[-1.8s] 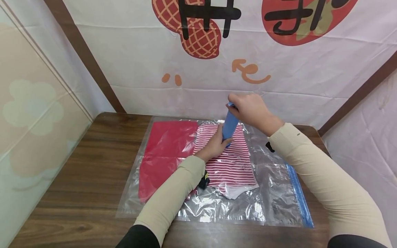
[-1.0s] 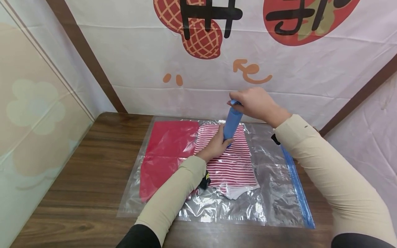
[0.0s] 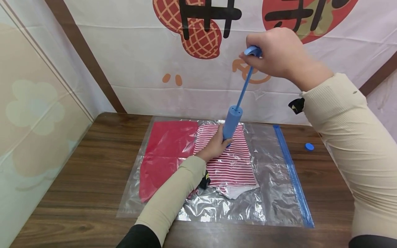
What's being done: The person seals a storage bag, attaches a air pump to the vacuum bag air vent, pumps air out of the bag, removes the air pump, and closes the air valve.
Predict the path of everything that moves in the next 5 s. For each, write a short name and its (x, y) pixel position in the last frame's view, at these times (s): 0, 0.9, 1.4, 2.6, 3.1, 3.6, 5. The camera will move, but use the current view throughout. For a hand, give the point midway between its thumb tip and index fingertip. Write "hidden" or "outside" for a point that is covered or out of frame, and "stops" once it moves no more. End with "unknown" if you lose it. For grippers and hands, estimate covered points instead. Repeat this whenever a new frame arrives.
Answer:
right hand: (239, 57) (235, 54) (227, 74) (221, 106) (220, 107) (223, 108) (231, 52)

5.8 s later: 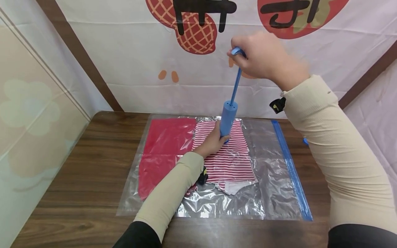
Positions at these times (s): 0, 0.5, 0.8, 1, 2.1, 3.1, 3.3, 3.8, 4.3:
right hand: (224, 56) (220, 86) (219, 97) (218, 101) (218, 103) (222, 85) (223, 76) (233, 54) (236, 42)

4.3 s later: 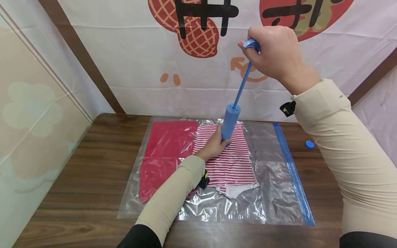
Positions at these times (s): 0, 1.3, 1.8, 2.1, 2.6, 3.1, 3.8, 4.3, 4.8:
right hand: (238, 45) (225, 68) (222, 94) (221, 101) (220, 105) (220, 105) (225, 80) (233, 53) (232, 50)

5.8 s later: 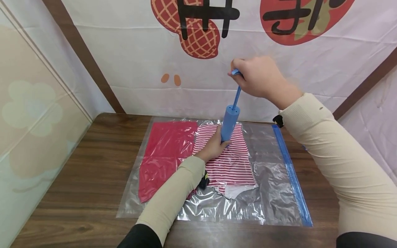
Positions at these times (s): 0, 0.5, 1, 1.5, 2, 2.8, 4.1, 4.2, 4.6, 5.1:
right hand: (225, 74) (223, 94) (221, 105) (221, 105) (221, 104) (227, 81) (236, 50) (235, 49) (232, 49) (223, 77)

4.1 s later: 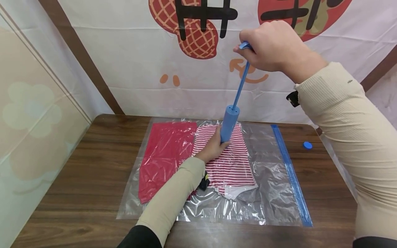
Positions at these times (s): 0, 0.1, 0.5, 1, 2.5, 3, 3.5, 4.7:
right hand: (234, 50) (233, 50) (230, 49) (222, 77) (218, 106) (219, 105) (222, 94) (229, 71)

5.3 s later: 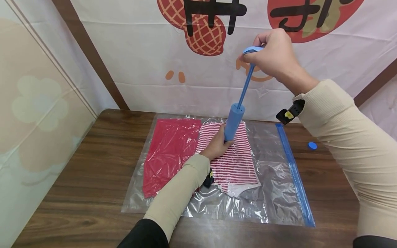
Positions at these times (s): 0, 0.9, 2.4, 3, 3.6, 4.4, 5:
right hand: (237, 59) (239, 51) (230, 79) (226, 103) (223, 103) (224, 110) (222, 112)

